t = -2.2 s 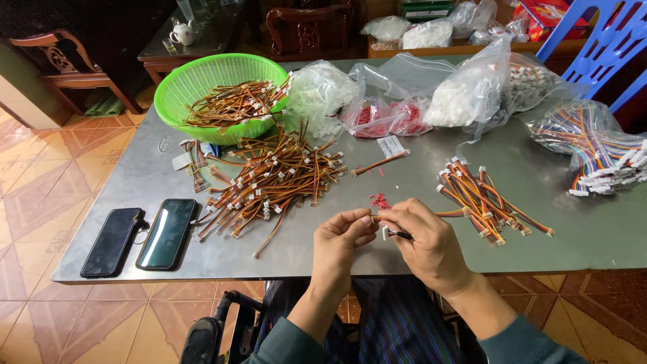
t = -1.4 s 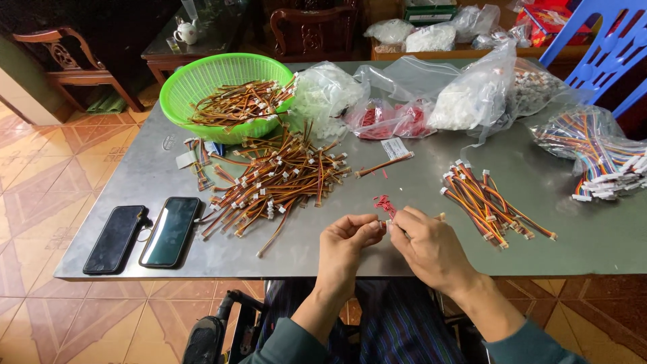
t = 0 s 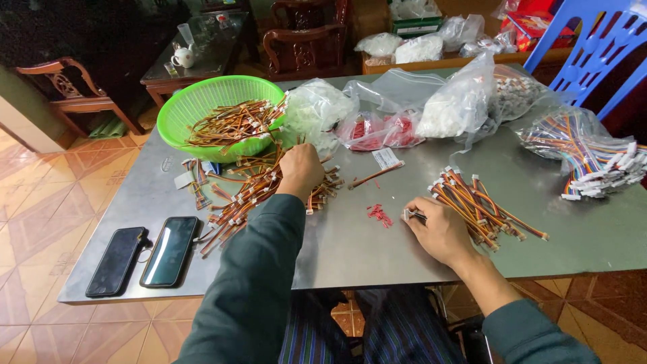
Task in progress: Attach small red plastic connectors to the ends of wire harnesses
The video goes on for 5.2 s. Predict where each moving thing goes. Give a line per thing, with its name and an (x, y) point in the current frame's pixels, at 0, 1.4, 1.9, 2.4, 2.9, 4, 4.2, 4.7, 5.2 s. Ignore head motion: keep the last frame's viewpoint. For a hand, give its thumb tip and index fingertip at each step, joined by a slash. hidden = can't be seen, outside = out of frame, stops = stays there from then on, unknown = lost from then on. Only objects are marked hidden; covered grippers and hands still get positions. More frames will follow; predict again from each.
white plug tool with short black wires: (412, 215) (406, 234) (387, 245) (392, 238) hidden (425, 213) (410, 219) (414, 213) (424, 216)
orange-brown wire harness with white ends: hidden (382, 219) (401, 221) (400, 222) (397, 223) hidden hidden hidden hidden
orange-brown wire harness with white ends: hidden hidden hidden hidden hidden hidden hidden (297, 162) (339, 188)
left hand: (313, 163)/(310, 165) (349, 229)/(350, 223) (366, 232)/(366, 226) (367, 234)/(366, 231) (376, 238)/(374, 238) (276, 225)/(273, 220) (273, 201)/(273, 196) (285, 156)/(286, 149) (297, 172)/(295, 169)
right hand: (410, 219)/(406, 215) (393, 234)/(384, 227) (381, 237)/(372, 230) (389, 239)/(390, 243) (390, 240)/(400, 253) (415, 221)/(414, 212) (401, 227)/(396, 219) (409, 221)/(401, 216) (416, 225)/(413, 219)

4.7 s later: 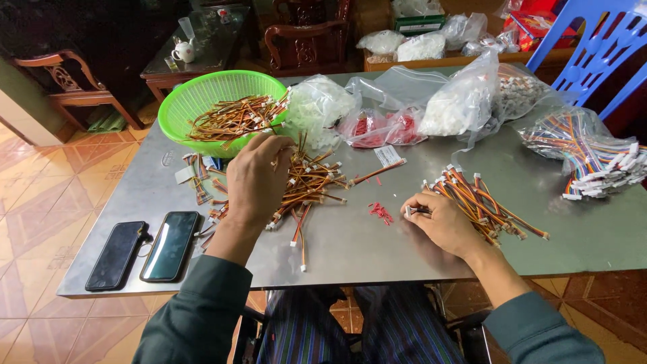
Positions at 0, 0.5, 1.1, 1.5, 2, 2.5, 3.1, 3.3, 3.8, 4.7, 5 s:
white plug tool with short black wires: (416, 210) (425, 213) (403, 235) (391, 236) (394, 231) (393, 225) (396, 226) (404, 210) (405, 215) stops
orange-brown wire harness with white ends: (300, 157) (342, 184) (392, 199) (406, 212) (405, 209) (410, 211) (402, 216) (434, 209) hidden hidden hidden
orange-brown wire harness with white ends: hidden hidden hidden hidden hidden hidden hidden hidden hidden (352, 168) (387, 193)
left hand: (288, 150)/(290, 143) (300, 167)/(298, 164) (353, 215)/(350, 211) (362, 223)/(361, 218) (371, 225)/(371, 219) (374, 226)/(372, 222) (371, 225)/(374, 223) (343, 236)/(346, 224) (293, 232)/(292, 223) (311, 182)/(310, 176) (347, 209)/(346, 204)
right hand: (410, 218)/(402, 213) (417, 222)/(415, 216) (397, 228)/(386, 228) (381, 230)/(371, 223) (380, 227)/(375, 223) (388, 227)/(395, 232) (384, 239)/(391, 202) (406, 219)/(425, 219) (399, 223)/(396, 217) (402, 218)/(404, 219) (403, 219)/(394, 214)

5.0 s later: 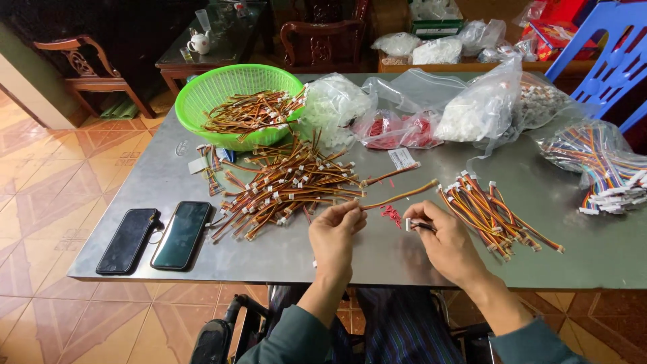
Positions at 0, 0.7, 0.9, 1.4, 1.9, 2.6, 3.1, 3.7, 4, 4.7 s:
white plug tool with short black wires: (417, 224) (404, 234) (403, 235) (398, 228) (401, 218) (414, 223) (420, 211) (405, 228) (395, 235) (399, 228)
orange-brown wire harness with white ends: (400, 196) (432, 217) (422, 220) (417, 222) (425, 220) hidden hidden hidden hidden hidden
orange-brown wire harness with white ends: hidden hidden hidden hidden hidden hidden (297, 155) (404, 221) (416, 224) (412, 223)
left hand: (359, 210)/(357, 205) (382, 220)/(382, 215) (383, 222)/(384, 218) (388, 224)/(385, 219) (384, 225)/(380, 214) (282, 226)/(291, 221) (277, 159)/(281, 150) (367, 220)/(367, 214) (375, 222)/(374, 217) (376, 223)/(376, 219)
right hand: (415, 224)/(406, 218) (398, 226)/(389, 220) (392, 229)/(384, 221) (395, 229)/(409, 242) (404, 227)/(410, 226) (401, 228)/(406, 228) (419, 215)/(414, 209) (395, 224)/(380, 215) (390, 227)/(380, 221) (383, 227)/(377, 219)

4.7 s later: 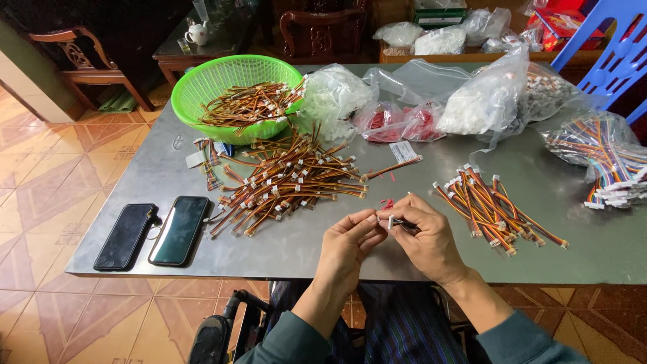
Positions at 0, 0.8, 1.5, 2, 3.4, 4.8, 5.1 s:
white plug tool with short black wires: (399, 222) (391, 233) (387, 216) hidden (428, 202) (405, 228) (401, 230)
orange-brown wire harness with white ends: (412, 217) (409, 216) (412, 214) (481, 202) hidden hidden hidden
orange-brown wire harness with white ends: hidden hidden hidden hidden (336, 196) (417, 218) (416, 218)
left hand: (375, 217)/(375, 213) (377, 218)/(378, 214) (380, 219)/(380, 214) (321, 196)/(331, 195) (304, 188)/(308, 184) (380, 218)/(381, 213) (380, 219)/(381, 214)
right hand: (383, 222)/(377, 214) (387, 223)/(377, 215) (388, 221)/(398, 232) (449, 203)/(463, 193) (427, 207)/(415, 200) (381, 223)/(381, 214) (382, 225)/(381, 220)

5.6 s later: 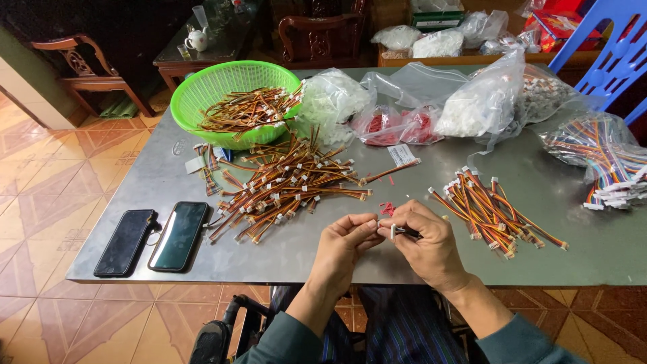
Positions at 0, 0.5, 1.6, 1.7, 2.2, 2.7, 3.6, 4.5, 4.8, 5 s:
orange-brown wire harness with white ends: (413, 220) (404, 216) (414, 218) (413, 219) (410, 221) (410, 220) (402, 213) (412, 222) stops
right hand: (380, 226)/(380, 221) (384, 227)/(382, 223) (392, 226)/(381, 220) (389, 226)/(382, 221) (381, 226)/(379, 221) (380, 228)/(380, 225) (383, 227)/(377, 216) (379, 228)/(378, 224) (396, 224)/(397, 225) (390, 229)/(402, 242)

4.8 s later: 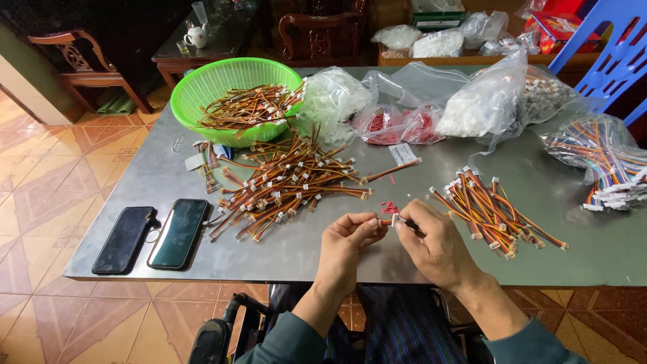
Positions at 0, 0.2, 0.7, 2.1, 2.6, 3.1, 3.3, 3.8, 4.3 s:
white plug tool with short black wires: (403, 222) (392, 226) (407, 223) (410, 217) (395, 232) (392, 233) (397, 223) hidden hidden
orange-brown wire harness with white ends: hidden hidden hidden (365, 186) (411, 208) (404, 213) (409, 210) (401, 209) (463, 198)
left hand: (377, 221)/(376, 217) (383, 225)/(380, 220) (380, 223)/(377, 218) (337, 199)/(334, 194) (369, 220)/(368, 214) (373, 222)/(374, 218) (375, 221)/(373, 216) (378, 224)/(377, 218) (300, 200)/(306, 188)
right hand: (398, 222)/(399, 224) (391, 227)/(404, 240) (402, 229)/(405, 224) (408, 219)/(397, 210) (388, 224)/(378, 217) (381, 227)/(373, 220) (389, 227)/(391, 224) (384, 227)/(396, 237) (439, 208)/(454, 190)

